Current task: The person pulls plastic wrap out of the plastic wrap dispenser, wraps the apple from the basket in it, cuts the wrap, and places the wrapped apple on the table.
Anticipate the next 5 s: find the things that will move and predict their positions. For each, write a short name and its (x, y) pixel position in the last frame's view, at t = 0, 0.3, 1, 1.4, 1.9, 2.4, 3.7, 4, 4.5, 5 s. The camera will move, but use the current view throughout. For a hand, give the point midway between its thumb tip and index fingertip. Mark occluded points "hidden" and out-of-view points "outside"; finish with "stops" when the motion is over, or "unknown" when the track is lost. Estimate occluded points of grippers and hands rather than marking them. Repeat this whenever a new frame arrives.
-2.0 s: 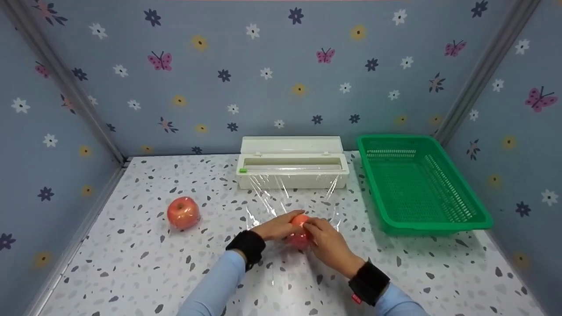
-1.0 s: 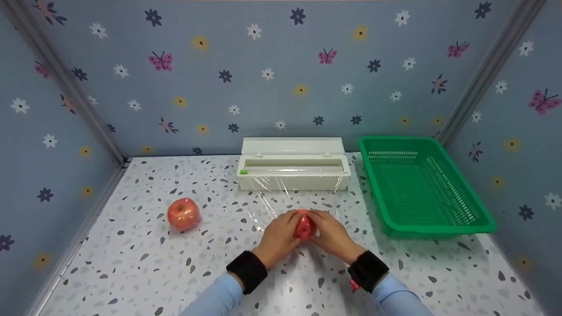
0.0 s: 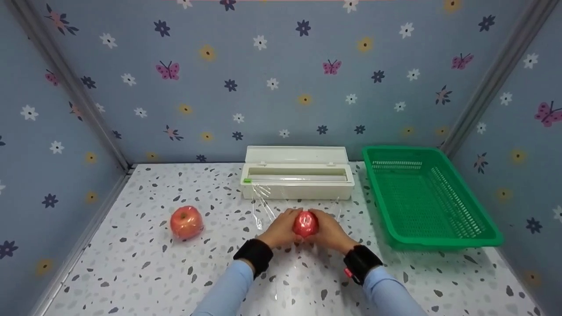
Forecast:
red apple: (306, 224) (305, 223) (306, 222) (308, 218) (305, 213) (305, 206) (304, 198) stops
sheet of clear plastic wrap: (297, 205) (298, 204) (295, 203) (295, 201) (297, 199) (297, 196) stops
left hand: (296, 219) (296, 218) (301, 220) (301, 214) (299, 205) (298, 201) (295, 193) (295, 194) (295, 193) (298, 189)
right hand: (299, 219) (300, 218) (296, 215) (301, 208) (298, 208) (304, 203) (300, 197) (301, 196) (299, 196) (298, 189)

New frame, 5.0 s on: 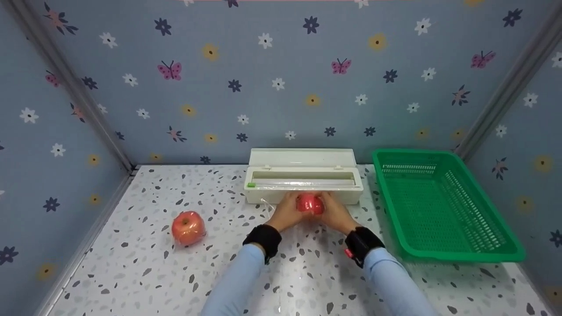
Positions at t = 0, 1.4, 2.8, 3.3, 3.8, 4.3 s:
red apple: (309, 205) hidden (305, 228) stops
sheet of clear plastic wrap: (305, 197) (285, 208) (293, 213) stops
left hand: (304, 195) (252, 183) (246, 180) stops
right hand: (304, 195) (271, 185) (248, 190) (247, 188) (249, 190) (250, 185)

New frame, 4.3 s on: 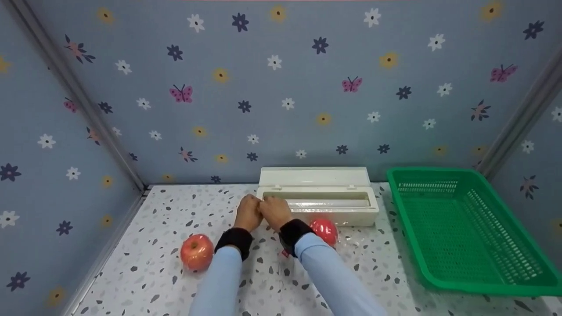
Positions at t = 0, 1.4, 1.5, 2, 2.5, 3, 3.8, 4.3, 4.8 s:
right hand: (261, 207) (287, 206) (288, 205) (297, 206) (308, 207) (311, 208) (332, 206) (337, 206) (340, 206)

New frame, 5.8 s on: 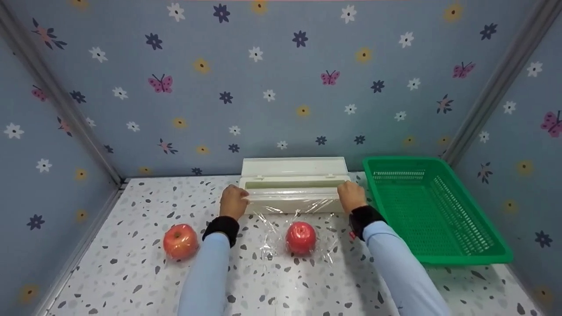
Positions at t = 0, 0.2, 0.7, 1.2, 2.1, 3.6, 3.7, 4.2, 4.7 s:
red apple: (300, 238) (300, 238) (300, 238) (299, 239) (304, 238) (306, 250) (306, 249) (306, 246) (307, 251)
sheet of clear plastic wrap: (297, 230) (297, 230) (297, 230) (291, 235) (300, 235) (306, 254) stops
left hand: (241, 194) (242, 194) (243, 194) (239, 190) (298, 233) (302, 244) (303, 241) (295, 239) (296, 235)
right hand: (336, 188) (336, 189) (335, 194) (293, 223) (301, 229) (298, 245) (299, 246) (302, 238) (300, 239)

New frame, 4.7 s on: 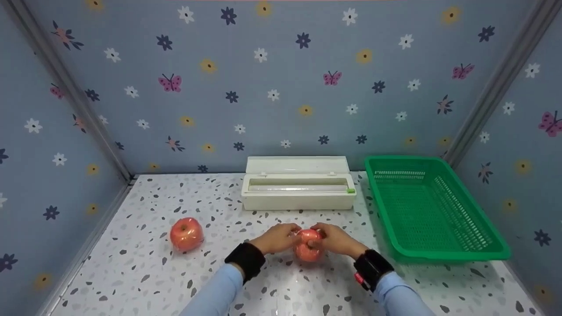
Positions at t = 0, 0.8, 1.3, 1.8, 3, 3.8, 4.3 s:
red apple: (308, 245) (305, 237) (305, 238) (306, 239) (308, 233) stops
sheet of clear plastic wrap: (307, 244) (304, 237) (304, 238) (296, 238) stops
left hand: (297, 229) (301, 231) (296, 232) (270, 233) (260, 233) (265, 239) (251, 227)

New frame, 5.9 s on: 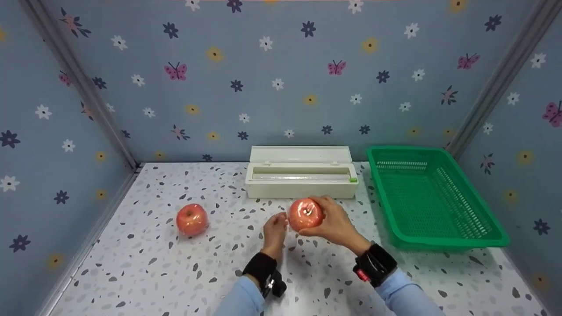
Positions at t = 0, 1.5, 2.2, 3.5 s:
red apple: (305, 216) (302, 225) (298, 227) (297, 230)
sheet of clear plastic wrap: (302, 217) (302, 225) (307, 226) (305, 229)
right hand: (297, 212) (296, 216) (324, 211) (329, 211)

